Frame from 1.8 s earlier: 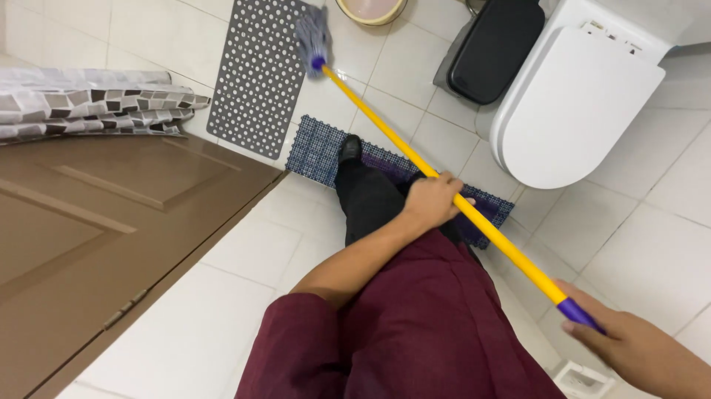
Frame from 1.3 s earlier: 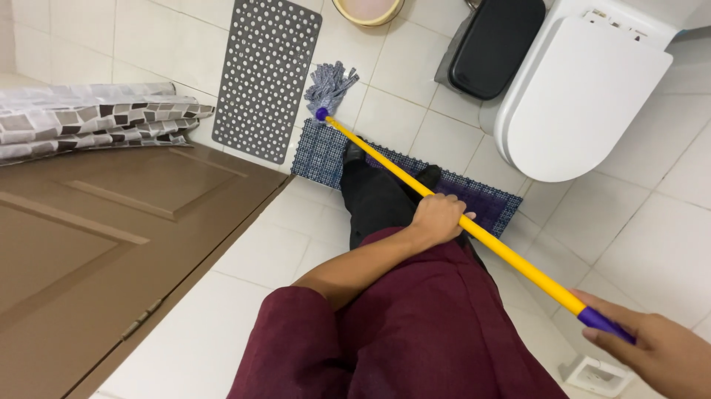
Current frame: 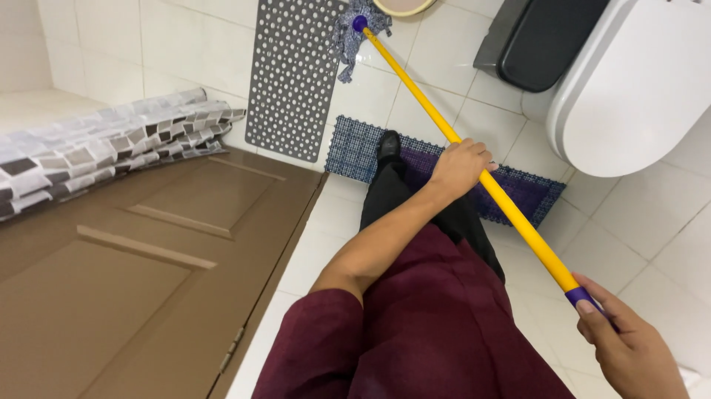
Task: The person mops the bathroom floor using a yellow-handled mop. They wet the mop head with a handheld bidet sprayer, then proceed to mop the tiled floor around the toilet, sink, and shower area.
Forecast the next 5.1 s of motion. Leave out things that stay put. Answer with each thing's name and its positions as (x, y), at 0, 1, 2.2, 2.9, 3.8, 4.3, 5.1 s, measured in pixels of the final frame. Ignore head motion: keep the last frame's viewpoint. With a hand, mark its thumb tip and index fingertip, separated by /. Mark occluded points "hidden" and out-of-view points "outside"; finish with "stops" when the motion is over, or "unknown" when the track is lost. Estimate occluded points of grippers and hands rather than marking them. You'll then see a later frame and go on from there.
yellow-handled mop: (435, 116) (393, 77) (252, 31) (368, 117) (294, 93) (252, 51) (310, 104)
left hand: (494, 169)/(480, 168) (436, 134)/(430, 134) (328, 97)/(323, 73) (477, 183)/(465, 173) (395, 183)/(383, 187) (354, 135)/(348, 138) (418, 170)/(411, 166)
right hand: (577, 301)/(577, 282) (474, 251)/(477, 229) (330, 103)/(334, 97) (499, 218)/(493, 198) (416, 235)/(416, 208) (360, 171)/(360, 149) (439, 211)/(437, 185)

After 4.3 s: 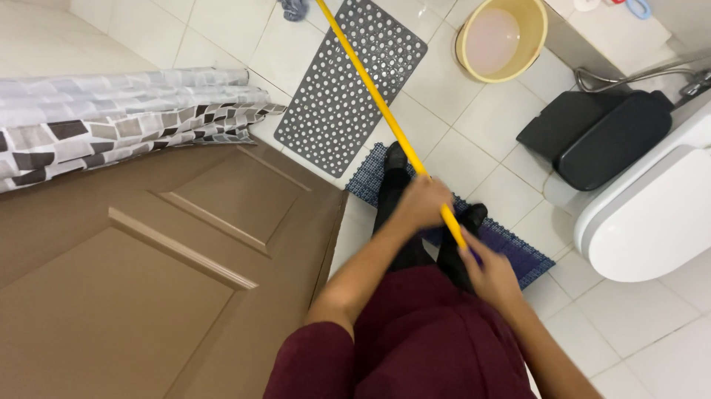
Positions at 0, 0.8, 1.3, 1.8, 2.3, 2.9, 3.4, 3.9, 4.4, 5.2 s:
yellow-handled mop: (375, 94) (430, 173) (418, 190) (316, 103) (339, 133) (404, 202) (347, 141) (298, 71) (402, 106) (425, 99)
pale yellow bucket: (502, 38) (502, 38) (502, 38) (502, 38) (502, 38) (502, 38) (502, 38) (502, 38) (502, 38) (514, 72)
left hand: (446, 204)/(438, 205) (503, 259)/(497, 254) (500, 287)/(500, 282) (373, 159)/(373, 149) (428, 199)/(422, 198) (507, 283)/(492, 277) (437, 225)/(434, 224) (376, 138)/(363, 139) (464, 176)/(454, 181) (482, 167)/(471, 170)
right hand: (459, 251)/(460, 227) (528, 313)/(526, 284) (533, 345)/(530, 313) (394, 201)/(395, 183) (446, 253)/(448, 228) (522, 331)/(519, 310) (464, 266)/(458, 252) (389, 183)/(384, 169) (535, 116)/(528, 118) (538, 89)/(536, 92)

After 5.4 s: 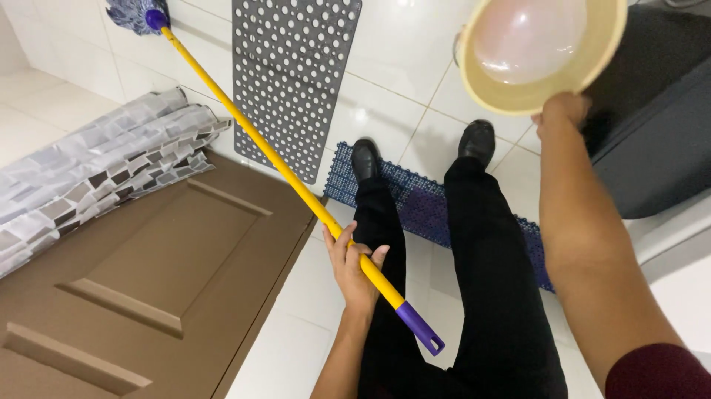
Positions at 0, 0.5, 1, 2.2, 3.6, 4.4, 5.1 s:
yellow-handled mop: (274, 158) (255, 182) (105, 328) (415, 369) (209, 325) outside (46, 348)
pale yellow bucket: (540, 40) (530, 82) stops
left hand: (386, 245)/(366, 253) (375, 270)/(353, 275) (222, 287)/(209, 270) (444, 368)/(442, 360) (319, 237)/(318, 210) outside (255, 292)/(249, 293)
right hand: (568, 82)/(567, 87) (426, 245)/(416, 237) outside outside outside outside outside

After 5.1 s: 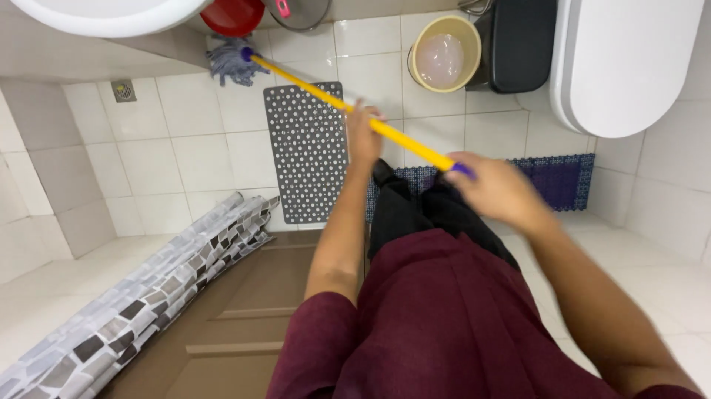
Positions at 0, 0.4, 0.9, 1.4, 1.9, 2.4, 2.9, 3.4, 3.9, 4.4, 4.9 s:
yellow-handled mop: (328, 99) (458, 95) (419, 93) (274, 127) (274, 168) (464, 144) (420, 119) (281, 138) (293, 231) (353, 230) (235, 210)
left hand: (378, 121)/(377, 113) (500, 119)/(492, 116) (457, 124)/(450, 123) (323, 149)/(318, 149) (325, 155)/(323, 163) (560, 152)/(526, 161) (466, 140)/(448, 147) (335, 146)/(325, 153) (348, 190)/(340, 207) (414, 199)/(407, 210) (301, 185)/(299, 192)
right hand: (448, 176)/(450, 158) (597, 194)/(586, 172) (540, 204)/(517, 196) (379, 197)/(365, 193) (423, 224)/(400, 227) outside (550, 226)/(541, 228) (395, 213)/(385, 216) (451, 297)/(440, 301) (506, 269)/(482, 252) (335, 229)/(324, 215)

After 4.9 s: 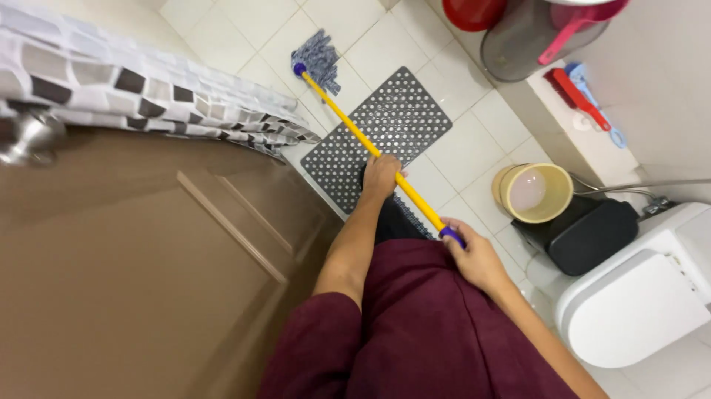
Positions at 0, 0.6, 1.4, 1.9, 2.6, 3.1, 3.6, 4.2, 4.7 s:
yellow-handled mop: (360, 135) (352, 108) (333, 135) (402, 94) (460, 202) (496, 175) (476, 105) (493, 88) (485, 92)
left hand: (406, 172)/(396, 174) (420, 133)/(404, 144) (394, 155)/(377, 170) (440, 134)/(428, 134) (501, 240)/(480, 238) (526, 237)/(513, 235) (471, 173)/(470, 168) (488, 149)/(487, 146) (482, 149)/(478, 140)
right hand: (448, 239)/(445, 220) (508, 211)/(489, 212) (470, 226)/(461, 232) (469, 217)/(460, 211) (561, 357)/(541, 336) (564, 331)/(569, 308) (480, 231)/(494, 211) (516, 200)/(518, 182) (501, 206)/(507, 182)

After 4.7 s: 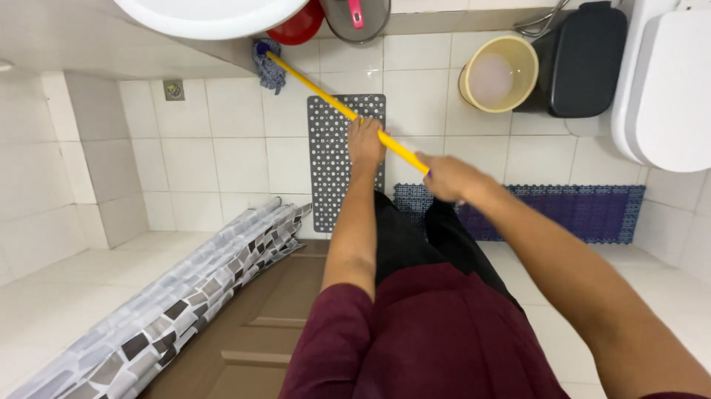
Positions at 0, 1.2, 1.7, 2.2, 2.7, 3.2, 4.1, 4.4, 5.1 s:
yellow-handled mop: (334, 103) (386, 150) (301, 175) (241, 233) (243, 242) (222, 156) (173, 257) (225, 237) (185, 185)
left hand: (387, 128)/(378, 125) (452, 207)/(444, 202) (369, 190)/(359, 190) (334, 218)/(325, 224) (308, 210)/(307, 212) (298, 135)/(299, 128) (243, 220)/(241, 228) (291, 203)/(290, 208) (259, 175)/(260, 173)
right hand: (426, 178)/(416, 149) (490, 267)/(488, 239) (399, 240)/(389, 215) (402, 289)/(382, 242) (314, 238)/(313, 216) (306, 156)/(313, 136) (241, 256)/(243, 227) (287, 238)/(290, 214) (285, 242)/(289, 210)

